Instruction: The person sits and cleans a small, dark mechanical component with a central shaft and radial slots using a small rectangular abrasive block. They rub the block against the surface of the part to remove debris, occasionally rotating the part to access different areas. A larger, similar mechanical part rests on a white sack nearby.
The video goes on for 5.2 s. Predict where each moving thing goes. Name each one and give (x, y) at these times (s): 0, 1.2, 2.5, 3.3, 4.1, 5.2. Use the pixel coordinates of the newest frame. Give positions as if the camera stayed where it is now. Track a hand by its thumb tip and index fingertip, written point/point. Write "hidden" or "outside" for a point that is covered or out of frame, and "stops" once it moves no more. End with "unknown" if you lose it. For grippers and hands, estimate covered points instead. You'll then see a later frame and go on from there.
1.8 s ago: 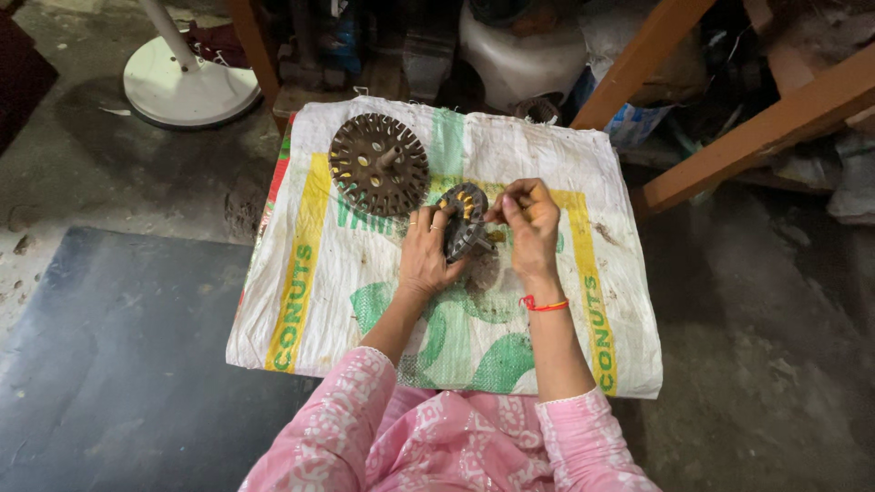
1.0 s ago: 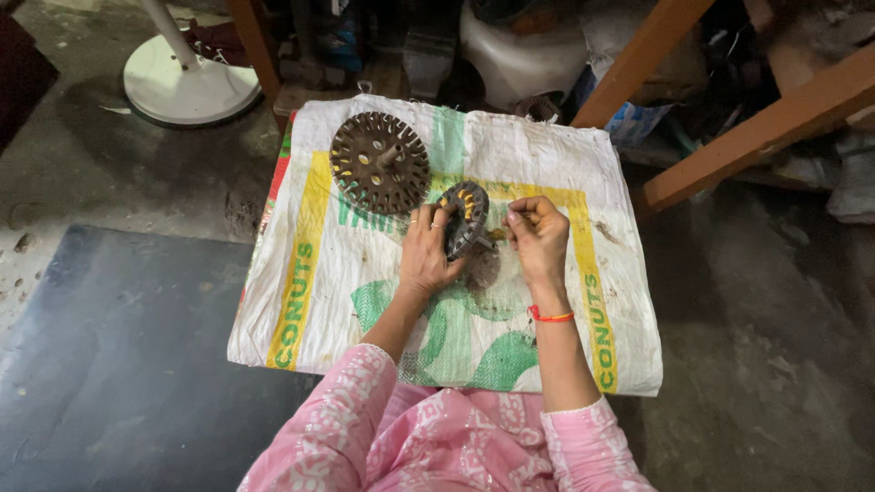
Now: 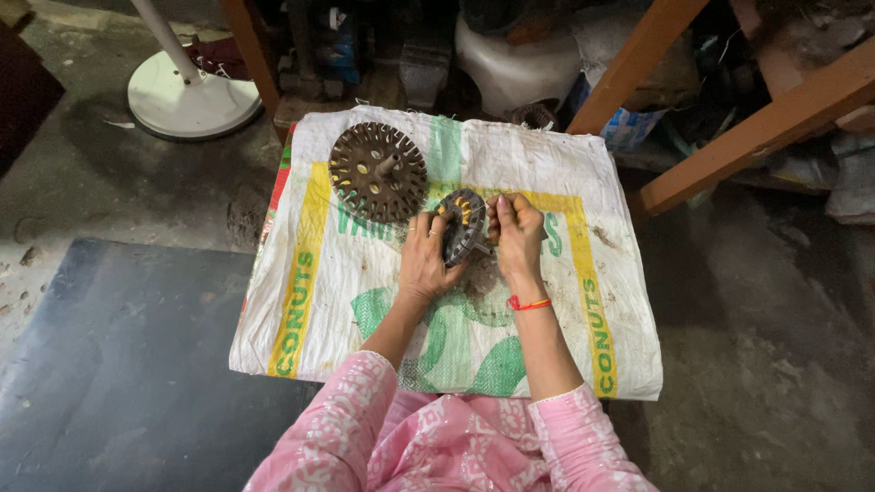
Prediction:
right hand: (501, 198)/(489, 205) (492, 236)/(488, 223) (466, 198)/(473, 206) (507, 213)/(494, 225) (501, 220)/(488, 222) (500, 202)/(496, 210)

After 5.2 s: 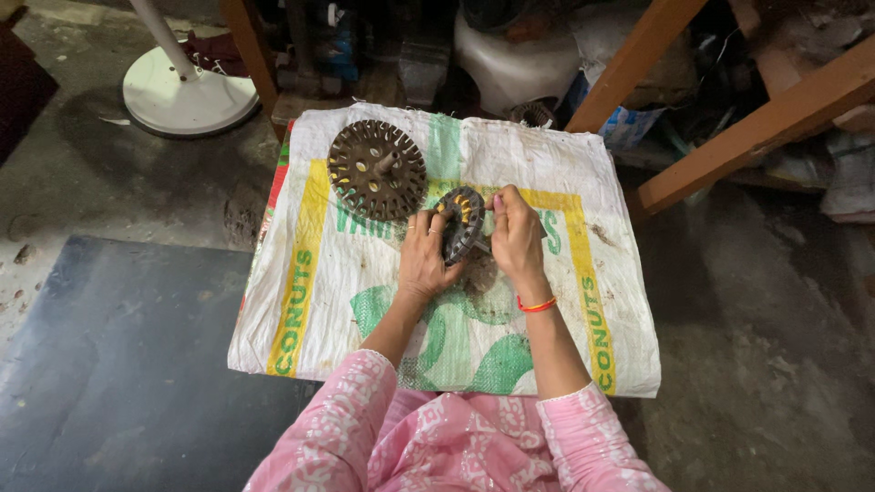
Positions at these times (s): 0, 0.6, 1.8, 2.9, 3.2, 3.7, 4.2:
left hand: (462, 259)/(448, 213) (461, 260)/(447, 211) (478, 244)/(470, 203) (461, 222)/(464, 217) (455, 213)/(463, 216) (457, 208)/(455, 197) (460, 217)/(467, 206)
right hand: (499, 199)/(496, 207) (522, 207)/(506, 219) (490, 215)/(484, 217) (479, 214)/(472, 199) (470, 215)/(477, 207) (474, 225)/(483, 200) (473, 219)/(479, 211)

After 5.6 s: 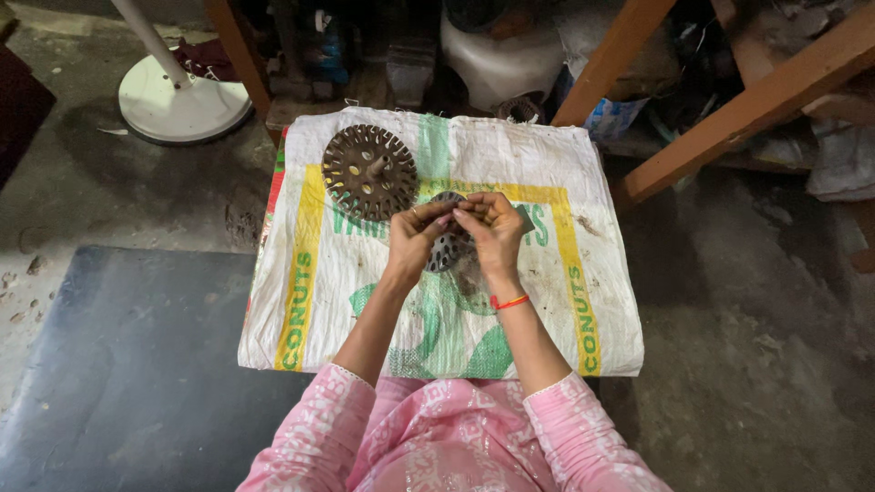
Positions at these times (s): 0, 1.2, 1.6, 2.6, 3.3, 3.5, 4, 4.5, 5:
left hand: (449, 219)/(453, 203) (446, 215)/(444, 220) (463, 214)/(461, 211) (466, 230)/(467, 227) (473, 225)/(462, 223) (476, 226)/(468, 222) (489, 226)/(479, 220) (487, 183)/(477, 188) (466, 179)/(464, 186)
right hand: (458, 213)/(468, 199) (481, 234)/(475, 228) (459, 250)/(466, 232) stops

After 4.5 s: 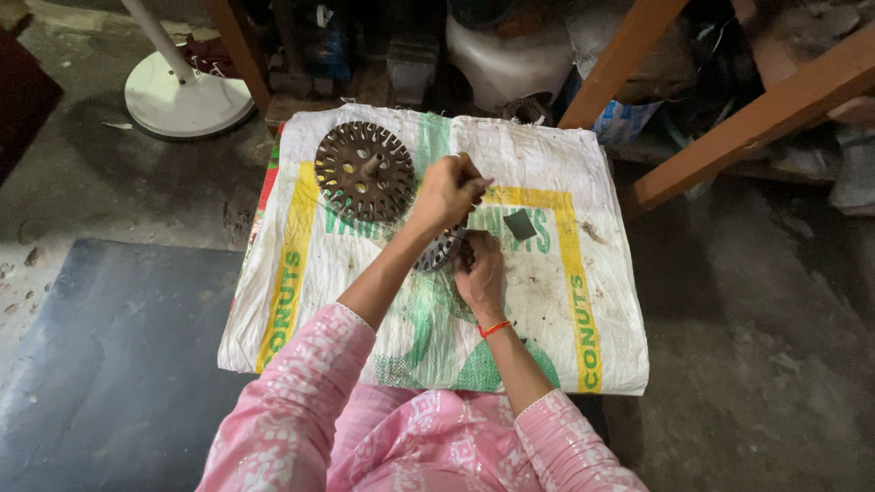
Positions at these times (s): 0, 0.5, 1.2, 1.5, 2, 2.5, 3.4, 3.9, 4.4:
left hand: (487, 182)/(477, 187) (465, 177)/(462, 184) (441, 201)/(436, 194) (433, 223)/(422, 219) (438, 210)/(444, 210) (446, 204)/(446, 207) (421, 234)/(440, 199) (446, 223)/(429, 207) (425, 227)/(430, 199)

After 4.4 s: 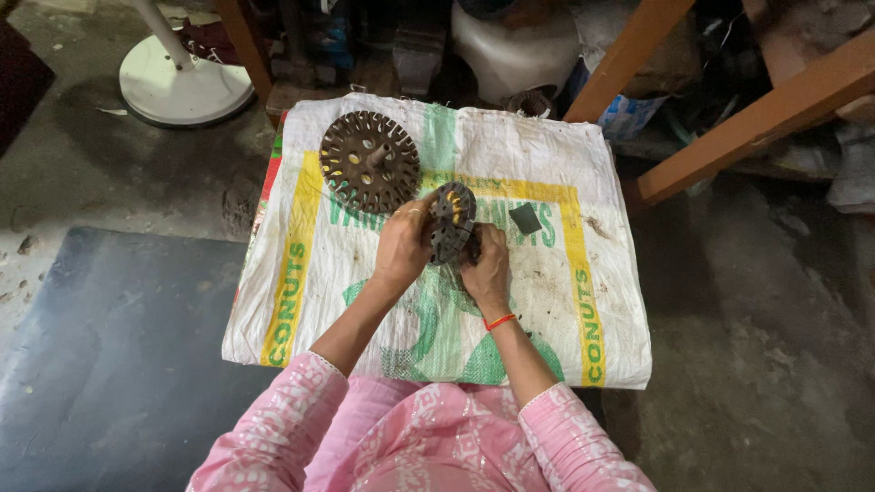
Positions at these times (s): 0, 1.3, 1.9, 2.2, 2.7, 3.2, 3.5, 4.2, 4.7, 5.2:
left hand: (429, 223)/(434, 195) (467, 228)/(468, 218) (461, 217)/(468, 204) (463, 223)/(467, 217) (466, 219)/(465, 221) (484, 202)/(486, 204) (482, 186)/(479, 189) (467, 194)/(468, 193) (472, 192)/(472, 195) (423, 184)/(426, 183)

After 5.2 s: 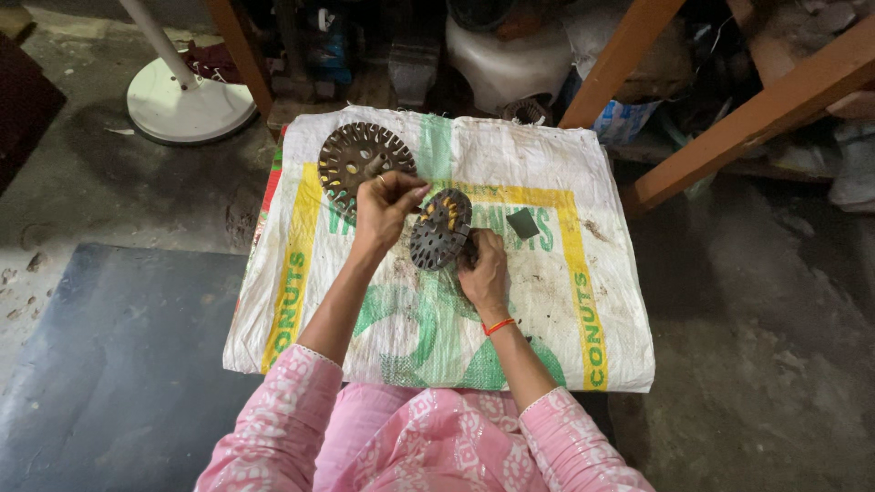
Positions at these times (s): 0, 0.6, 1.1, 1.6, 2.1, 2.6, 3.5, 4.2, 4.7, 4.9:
small dark slotted metal disc with central shaft: (440, 230) (441, 227) (443, 228) (444, 229) (447, 223) (449, 221) (451, 218) (452, 216) (440, 220) (442, 223)
left hand: (420, 190)/(423, 189) (410, 225)/(408, 234) (438, 224)/(440, 214) (452, 215)/(452, 216) (459, 216)/(457, 206) (460, 217)/(457, 208) (459, 196)/(455, 190) (435, 243)/(445, 206) (440, 236)/(453, 206) (440, 242)/(414, 192)
right hand: (461, 252)/(468, 236) (461, 250)/(471, 237) (459, 251)/(471, 235) (463, 253)/(471, 235) (478, 243)/(484, 220) (472, 227)/(476, 208) (471, 215)/(474, 207) (483, 206)/(487, 204) (470, 207)/(472, 206) (457, 220)/(459, 217)

